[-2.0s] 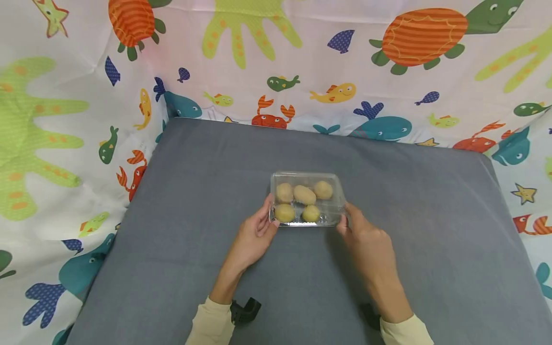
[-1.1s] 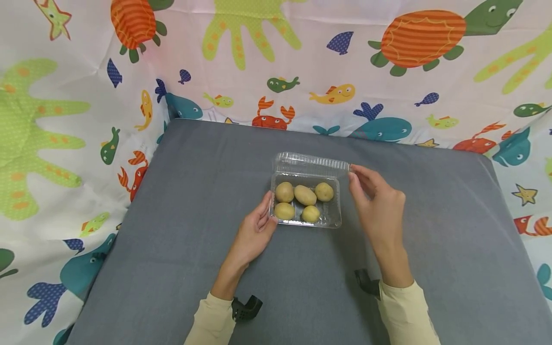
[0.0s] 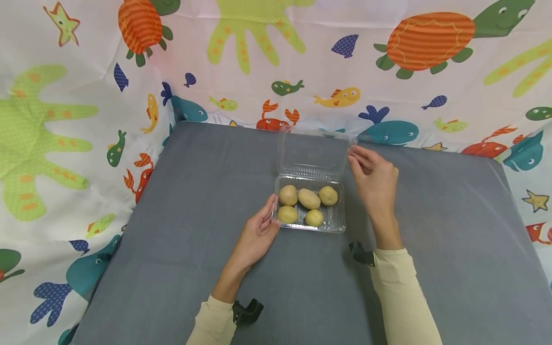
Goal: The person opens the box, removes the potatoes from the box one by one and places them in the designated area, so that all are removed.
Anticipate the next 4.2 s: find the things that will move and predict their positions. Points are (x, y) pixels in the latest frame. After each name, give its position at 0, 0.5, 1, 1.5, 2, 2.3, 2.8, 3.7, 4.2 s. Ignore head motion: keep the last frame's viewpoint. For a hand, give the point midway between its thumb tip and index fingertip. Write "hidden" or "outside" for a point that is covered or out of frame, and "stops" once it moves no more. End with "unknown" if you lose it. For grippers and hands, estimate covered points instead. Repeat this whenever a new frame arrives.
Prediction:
right hand: (352, 151) (347, 158) (344, 163) (342, 165) (340, 166) (340, 166) (340, 168) (342, 170) (330, 190)

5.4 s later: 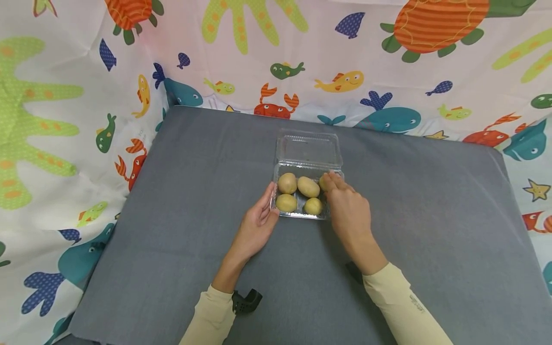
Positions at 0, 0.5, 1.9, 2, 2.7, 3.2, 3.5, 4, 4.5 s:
round yellow potato: (328, 182) (328, 183) (354, 168) (357, 167) (365, 166) stops
right hand: (327, 185) (328, 184) (359, 167) (362, 165) (369, 164) stops

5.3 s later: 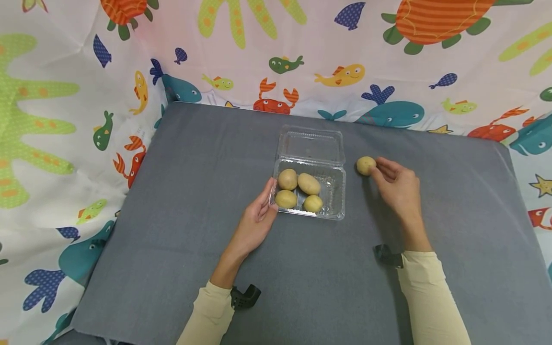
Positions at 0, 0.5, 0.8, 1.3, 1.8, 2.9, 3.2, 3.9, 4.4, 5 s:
right hand: (374, 163) (377, 157) (372, 154) (350, 162) (324, 177) (311, 182) (311, 183) (311, 183) (311, 183) (316, 178)

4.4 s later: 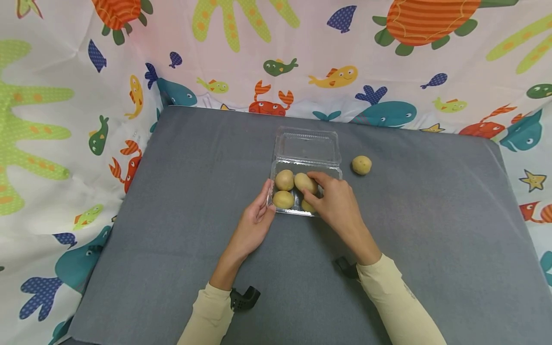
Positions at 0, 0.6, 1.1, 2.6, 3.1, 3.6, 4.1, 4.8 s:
oblong pale potato: (305, 183) (309, 179) (323, 170) (365, 163) (377, 163) (385, 164) stops
right hand: (308, 183) (312, 178) (324, 171) (366, 163) (377, 163) (385, 163) stops

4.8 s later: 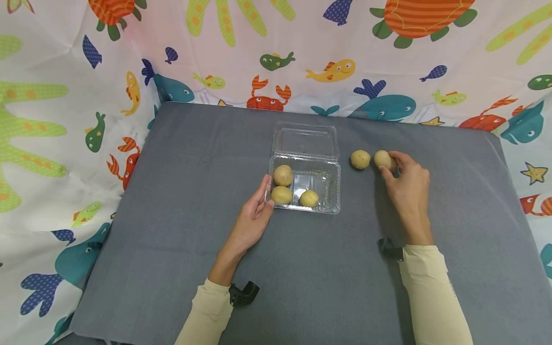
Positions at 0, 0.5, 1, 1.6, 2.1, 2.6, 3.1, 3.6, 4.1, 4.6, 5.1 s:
right hand: (386, 160) (386, 161) (386, 162) (385, 153) (362, 154) (341, 166) (319, 176) (310, 188) (306, 196) stops

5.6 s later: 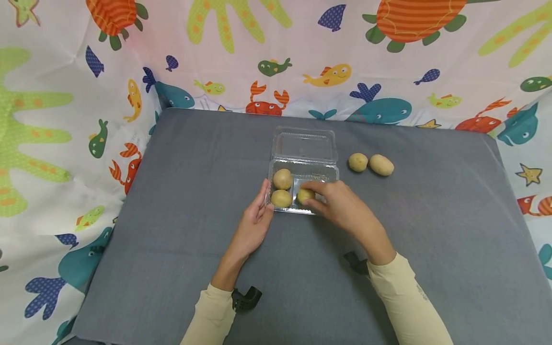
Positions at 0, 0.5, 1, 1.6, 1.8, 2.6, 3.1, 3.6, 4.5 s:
small round yellow potato: (306, 196) (314, 183) (328, 170) (357, 159) (366, 157) (390, 157) (405, 159) (411, 163) (409, 166)
right hand: (304, 196) (312, 184) (326, 172) (356, 158) (364, 156) (389, 155) (404, 155) (410, 159) (407, 162)

